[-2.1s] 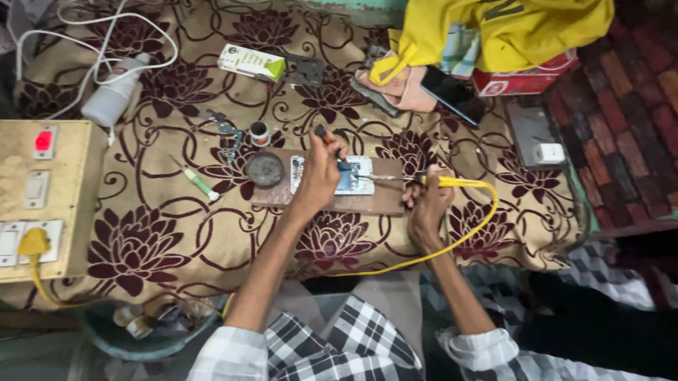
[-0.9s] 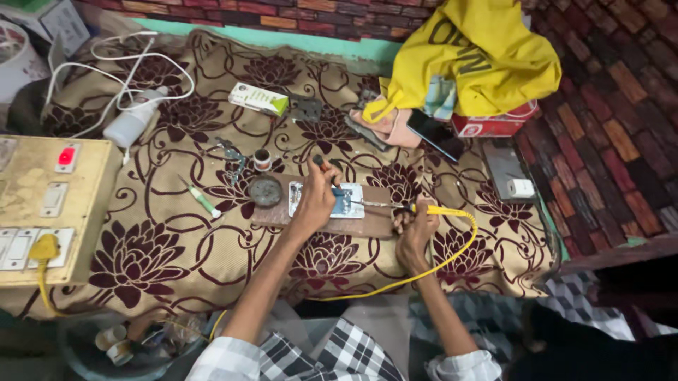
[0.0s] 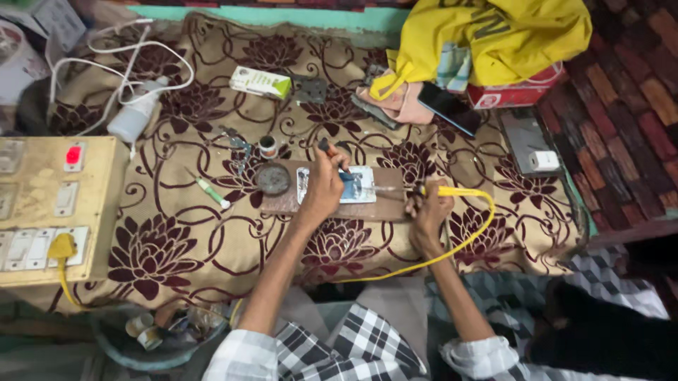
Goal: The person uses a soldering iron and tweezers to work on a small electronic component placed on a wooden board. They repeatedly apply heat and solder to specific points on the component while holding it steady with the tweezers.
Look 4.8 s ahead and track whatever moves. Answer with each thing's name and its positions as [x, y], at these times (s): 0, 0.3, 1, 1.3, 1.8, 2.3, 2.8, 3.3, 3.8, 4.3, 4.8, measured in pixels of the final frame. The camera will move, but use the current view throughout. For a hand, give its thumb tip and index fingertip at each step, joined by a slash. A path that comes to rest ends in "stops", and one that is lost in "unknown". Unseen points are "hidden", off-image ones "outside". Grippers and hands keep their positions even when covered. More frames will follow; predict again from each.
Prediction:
right hand: [429, 178]/[427, 188] [434, 181]/[431, 190] [429, 177]/[428, 186] [431, 178]/[428, 189] [432, 174]/[430, 187] [428, 175]/[426, 189] [430, 176]/[427, 187] [428, 177]/[425, 189] [430, 175]/[425, 185] [429, 178]/[422, 189] [444, 193]/[427, 198]

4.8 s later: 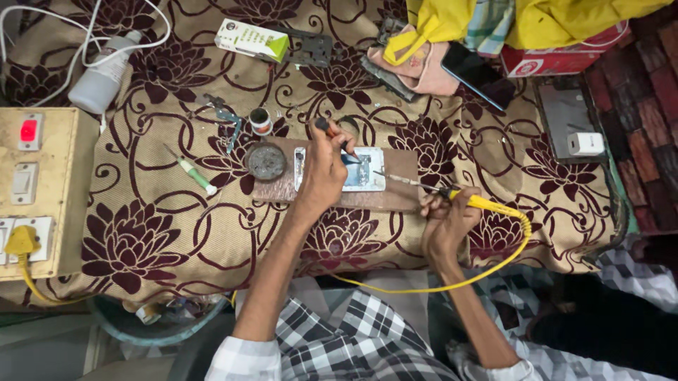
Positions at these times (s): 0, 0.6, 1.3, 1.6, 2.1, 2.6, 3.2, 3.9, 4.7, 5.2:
right hand: [471, 189]/[448, 192] [459, 181]/[449, 194] [456, 182]/[447, 193] stops

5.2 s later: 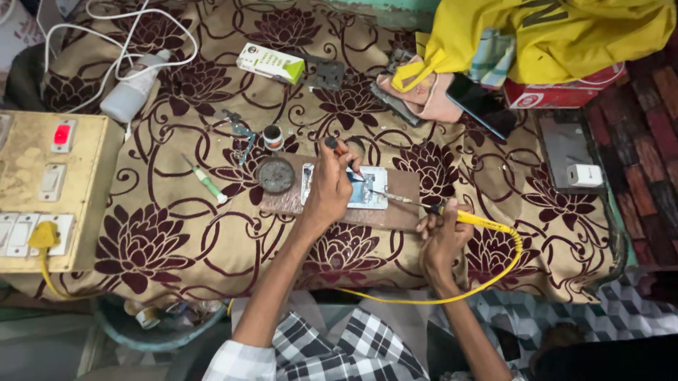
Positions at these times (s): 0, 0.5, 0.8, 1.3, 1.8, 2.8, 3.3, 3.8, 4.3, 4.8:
yellow soldering iron: [443, 212] [442, 210] [444, 212] [443, 212] [445, 214] [467, 218] [445, 195] stops
black and orange tweezers-like tool: [343, 158] [344, 155] [343, 155] [345, 154] [339, 154] [297, 183] [348, 149] [352, 148] [350, 145] [348, 144]
left hand: [343, 154]/[345, 152] [342, 157]/[346, 149] [341, 157]/[345, 148] [344, 156]/[344, 143] [340, 155]/[340, 141] [297, 183]/[307, 177] [349, 139]/[356, 139] [352, 142]/[358, 139] [348, 145]/[349, 134] [346, 149]/[350, 138]
right hand: [455, 199]/[449, 215] [456, 200]/[448, 211] [460, 200]/[451, 212] [455, 201]/[448, 215] [461, 206]/[454, 212] [484, 219]/[475, 214] [457, 188]/[446, 196] [455, 186]/[448, 197] [456, 182]/[446, 193] [455, 186]/[448, 199]

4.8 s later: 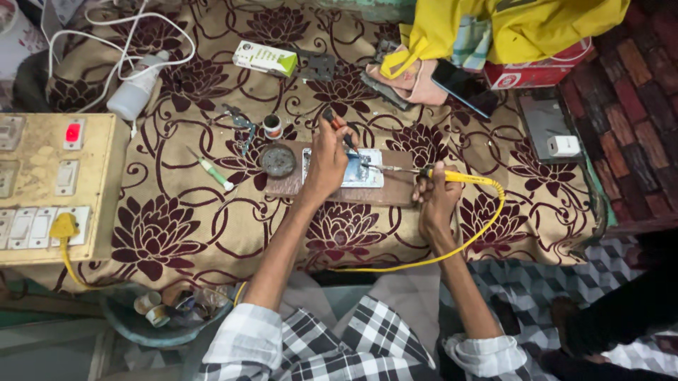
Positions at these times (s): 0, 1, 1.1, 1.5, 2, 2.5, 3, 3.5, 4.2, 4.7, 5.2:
black and orange tweezers-like tool: [341, 130] [341, 134] [341, 130] [340, 131] [341, 131] [340, 131] [341, 128] [341, 130] [342, 133] [342, 126] [318, 151]
left hand: [339, 135]/[343, 124] [339, 133]/[344, 126] [340, 130]/[343, 124] [340, 134]/[345, 123] [340, 135]/[345, 126] [340, 132]/[342, 126] [343, 131]/[343, 124] [340, 132]/[343, 126] [341, 135]/[345, 126] [344, 123]/[348, 118] [313, 146]/[324, 146]
right hand: [441, 164]/[436, 177] [443, 169]/[437, 180] [448, 167]/[439, 181] [441, 166]/[436, 180] [441, 167]/[438, 180] [441, 167]/[437, 179] [445, 167]/[440, 179] [442, 166]/[437, 179] [438, 166]/[429, 178] [446, 178]/[434, 174] [459, 175]/[444, 178]

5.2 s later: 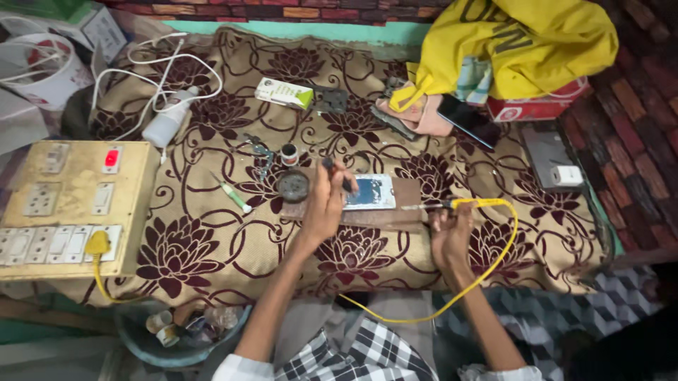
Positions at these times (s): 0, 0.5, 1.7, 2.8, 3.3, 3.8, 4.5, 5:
black and orange tweezers-like tool: [339, 177] [329, 185] [317, 186] [319, 190] [318, 189] [318, 189] [342, 161] [369, 165]
opened white phone: [356, 193] [356, 193] [364, 192] [362, 192] [362, 191] [363, 190] [371, 188] [364, 194]
left hand: [336, 173]/[344, 172] [328, 181]/[338, 184] [322, 186]/[330, 180] [324, 188]/[331, 183] [324, 188]/[330, 186] [324, 191]/[328, 189] [342, 160]/[355, 163] [370, 159]/[379, 165]

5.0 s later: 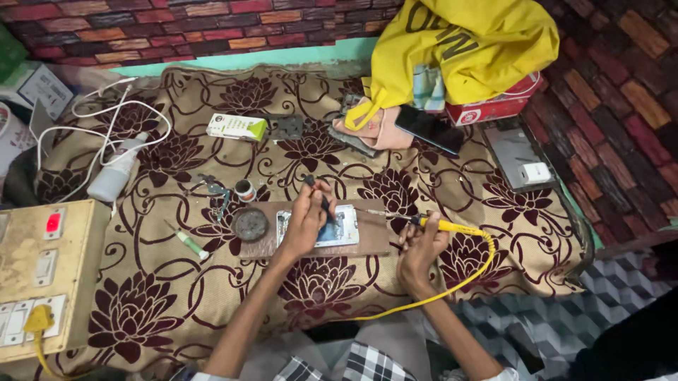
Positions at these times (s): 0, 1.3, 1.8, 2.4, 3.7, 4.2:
yellow soldering iron: [424, 221] [503, 230] [599, 245] hidden [632, 255] [402, 226]
black and orange tweezers-like tool: [319, 196] [314, 190] [314, 190] [315, 190] [308, 188] [309, 187]
left hand: [318, 191]/[331, 194] [314, 185]/[323, 189] [314, 183]/[323, 188] [315, 182]/[323, 189] [309, 181]/[314, 186] [308, 182]/[317, 188]
right hand: [437, 213]/[423, 228] [528, 226]/[502, 235] [644, 254]/[584, 263] outside/[659, 283] [648, 279]/[610, 243] [414, 215]/[404, 231]

